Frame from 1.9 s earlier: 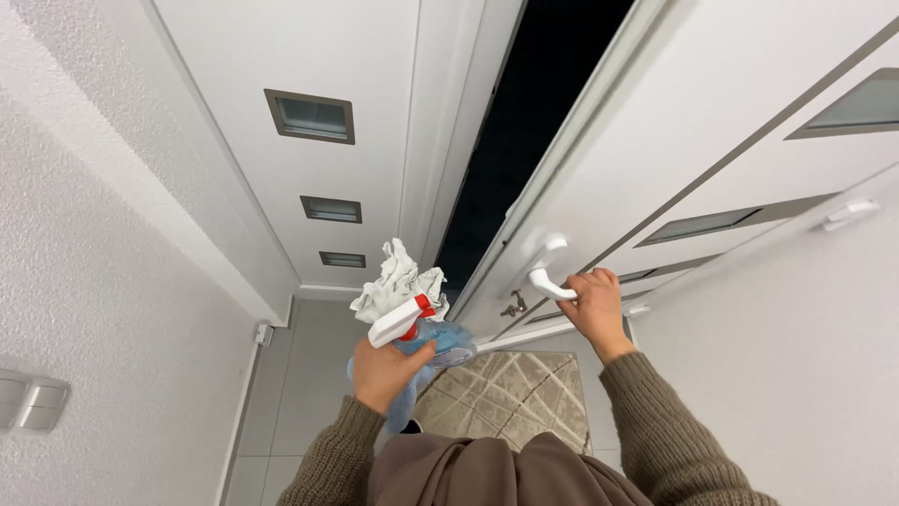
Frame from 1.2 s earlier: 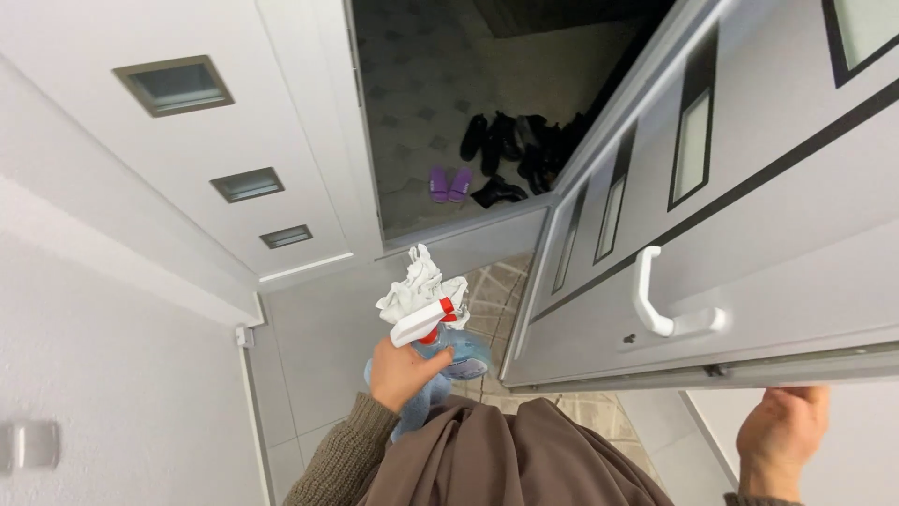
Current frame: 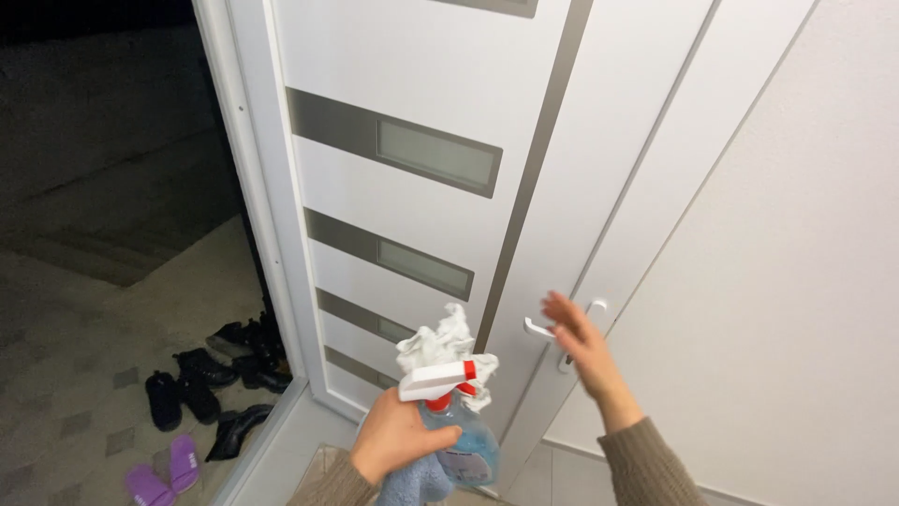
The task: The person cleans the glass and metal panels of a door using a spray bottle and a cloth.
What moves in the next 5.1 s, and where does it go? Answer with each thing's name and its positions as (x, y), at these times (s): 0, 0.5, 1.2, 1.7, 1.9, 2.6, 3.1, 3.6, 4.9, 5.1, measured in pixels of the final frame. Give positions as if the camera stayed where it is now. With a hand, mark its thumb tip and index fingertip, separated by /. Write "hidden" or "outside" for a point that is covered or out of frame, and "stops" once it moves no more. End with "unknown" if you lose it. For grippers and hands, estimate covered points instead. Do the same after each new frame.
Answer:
spray bottle of blue cleaner: (454, 424) (470, 326) (463, 238) (495, 218) (499, 223) (655, 99) (555, 97) (297, 166) (331, 376) (299, 394)
white cloth: (442, 346) (502, 286) (460, 206) (465, 290) (492, 338) (468, 259) (391, 262) (275, 258) (181, 297) (175, 301)
light blue towel: (414, 481) (413, 372) (383, 297) (433, 338) (445, 353) (424, 330) (356, 336) (235, 356) (158, 398) (163, 404)
left hand: (450, 431)/(431, 417) (478, 322)/(474, 304) (447, 273)/(470, 187) (459, 262)/(470, 268) (474, 286)/(512, 301) (461, 247)/(474, 247) (384, 256)/(403, 252) (275, 254)/(286, 239) (185, 295)/(181, 284) (184, 298)/(177, 290)
right hand: (554, 328)/(552, 293) (503, 312)/(500, 282) (462, 214)/(473, 213) (535, 199)/(536, 176) (532, 181)/(572, 103) (716, 10)/(711, 24) (588, 6)/outside (291, 118)/(280, 103) (339, 344)/(336, 337) (299, 362)/(300, 353)

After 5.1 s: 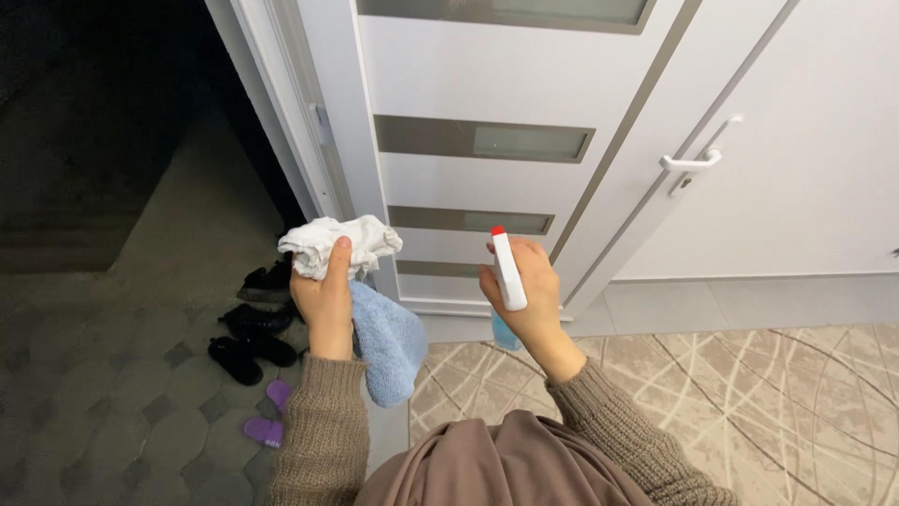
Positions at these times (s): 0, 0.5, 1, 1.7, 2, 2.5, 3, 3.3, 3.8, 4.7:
spray bottle of blue cleaner: (506, 292) (563, 327) (511, 383) (570, 413) (597, 412) (631, 342) (688, 313) (648, 359) (619, 393) hidden
white cloth: (340, 243) (333, 257) (327, 273) (386, 266) (452, 245) (517, 244) (565, 266) (585, 282) (578, 324) (634, 352)
light blue towel: (388, 342) (376, 352) (367, 362) (407, 356) (454, 336) (512, 323) (528, 342) (551, 341) (544, 369) (585, 356)
left hand: (359, 236)/(326, 232) (352, 250)/(317, 247) (346, 266)/(311, 266) (403, 259)/(369, 256) (466, 240)/(434, 233) (534, 241)/(499, 237) (582, 268)/(546, 257) (588, 282)/(572, 277) (572, 322)/(567, 319) (627, 316)/(618, 312)
right hand: (486, 265)/(491, 256) (559, 291)/(566, 295) (485, 366)/(493, 361) (553, 396)/(558, 391) (579, 396)/(584, 388) (616, 331)/(614, 320) (675, 300)/(678, 292) (641, 351)/(652, 350) (615, 384)/(623, 393) (644, 357)/(641, 356)

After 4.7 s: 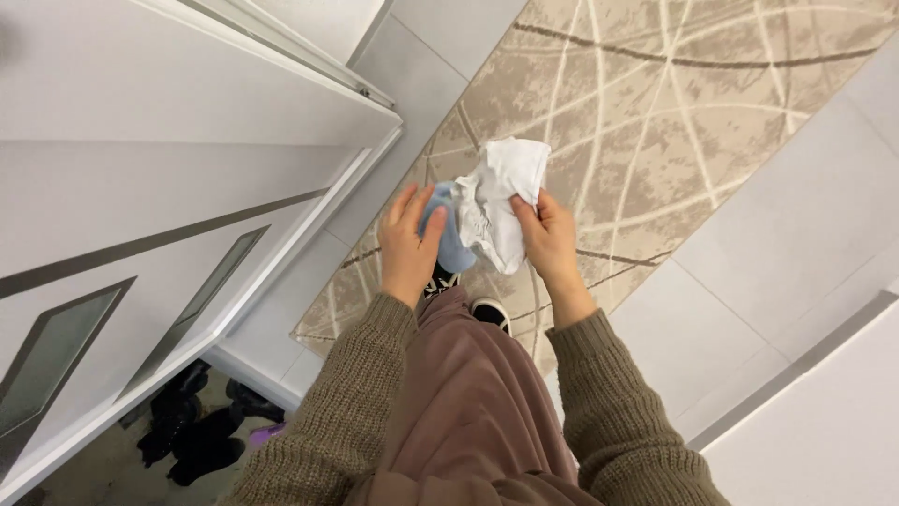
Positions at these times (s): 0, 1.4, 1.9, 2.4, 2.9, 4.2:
white cloth: (501, 200) outside outside hidden hidden hidden
light blue towel: (449, 232) (470, 246) (470, 246) hidden hidden hidden
left hand: (442, 206)/(428, 183) outside outside unknown
right hand: (518, 199)/(515, 190) outside unknown

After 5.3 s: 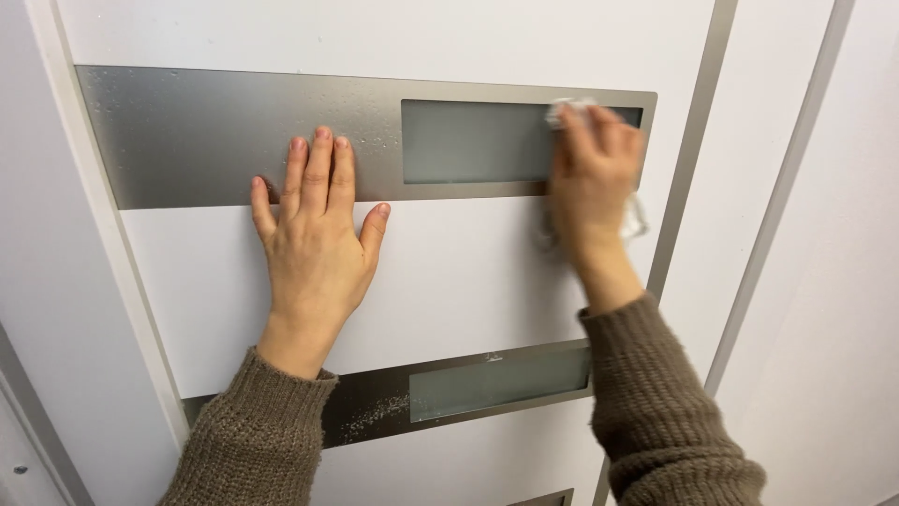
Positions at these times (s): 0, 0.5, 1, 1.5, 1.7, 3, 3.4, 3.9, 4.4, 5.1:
white cloth: (583, 176) (471, 196) (485, 203) (497, 196) (492, 191) (534, 199) (612, 205) (608, 209) (607, 211) (476, 206)
right hand: (576, 135)/(563, 108) (411, 125)/(415, 104) (414, 149)/(404, 139) (433, 112)/(434, 102) (415, 117)/(415, 105) (527, 118)/(536, 106) (638, 130)/(621, 112) (638, 123)/(633, 112) (641, 126)/(637, 109) (444, 123)/(464, 96)

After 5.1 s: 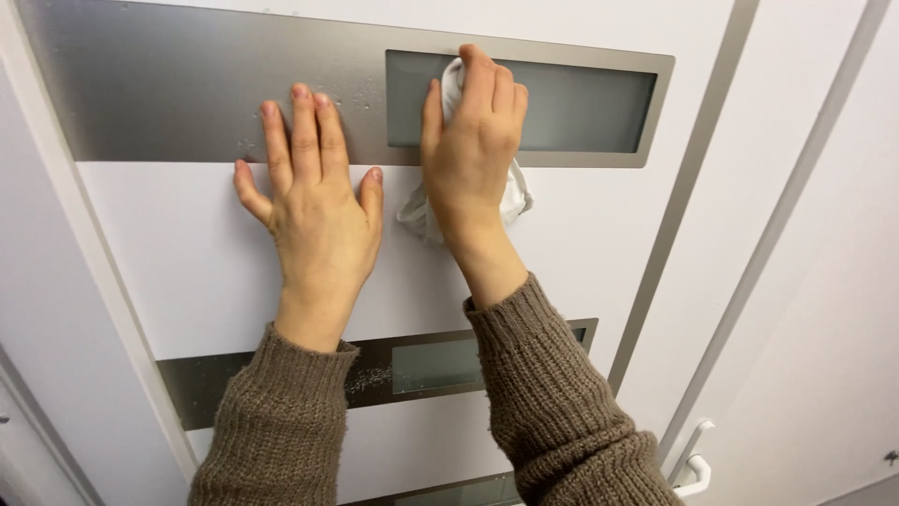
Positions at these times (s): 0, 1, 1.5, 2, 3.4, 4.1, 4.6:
white cloth: (471, 176) (596, 180) (471, 168) (649, 186) (491, 179) (319, 133) (298, 134)
left hand: (375, 173)/(321, 98) (403, 214)/(388, 162) (380, 224)/(391, 184) (398, 220)/(402, 178) (19, 52)/(37, 30) (101, 212)/(23, 144) (106, 214)/(41, 146)
right hand: (440, 81)/(462, 50) (603, 84)/(602, 66) (389, 79)/(400, 53) (556, 155)/(535, 138) (417, 131)/(406, 114) (180, 55)/outside (206, 57)/outside

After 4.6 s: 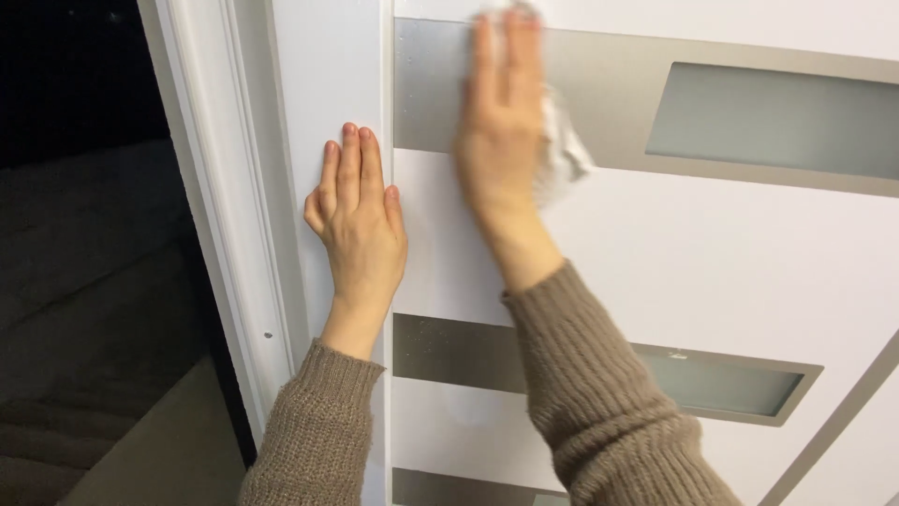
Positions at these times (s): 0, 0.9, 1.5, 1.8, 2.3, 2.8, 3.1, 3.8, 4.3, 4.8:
white cloth: (551, 134) (744, 219) (884, 249) (797, 226) (809, 348) (741, 504) outside outside (818, 289) outside
left hand: (386, 188)/(367, 133) (417, 195)/(385, 140) (587, 241)/(590, 195) (606, 254)/(612, 209) (750, 323)/(723, 285) (737, 457)/(739, 448) (753, 490)/(735, 471) (699, 429)/(720, 461) (829, 257)/(851, 269) (782, 235)/(755, 191)
right hand: (491, 65)/(499, 11) (706, 192)/(741, 144) (826, 216)/(838, 166) (737, 197)/(728, 168) (809, 351)/(805, 303) (766, 484)/(762, 465) (776, 473)/(758, 475) (752, 458)/(730, 442) (781, 311)/(827, 279) (834, 132)/(860, 92)

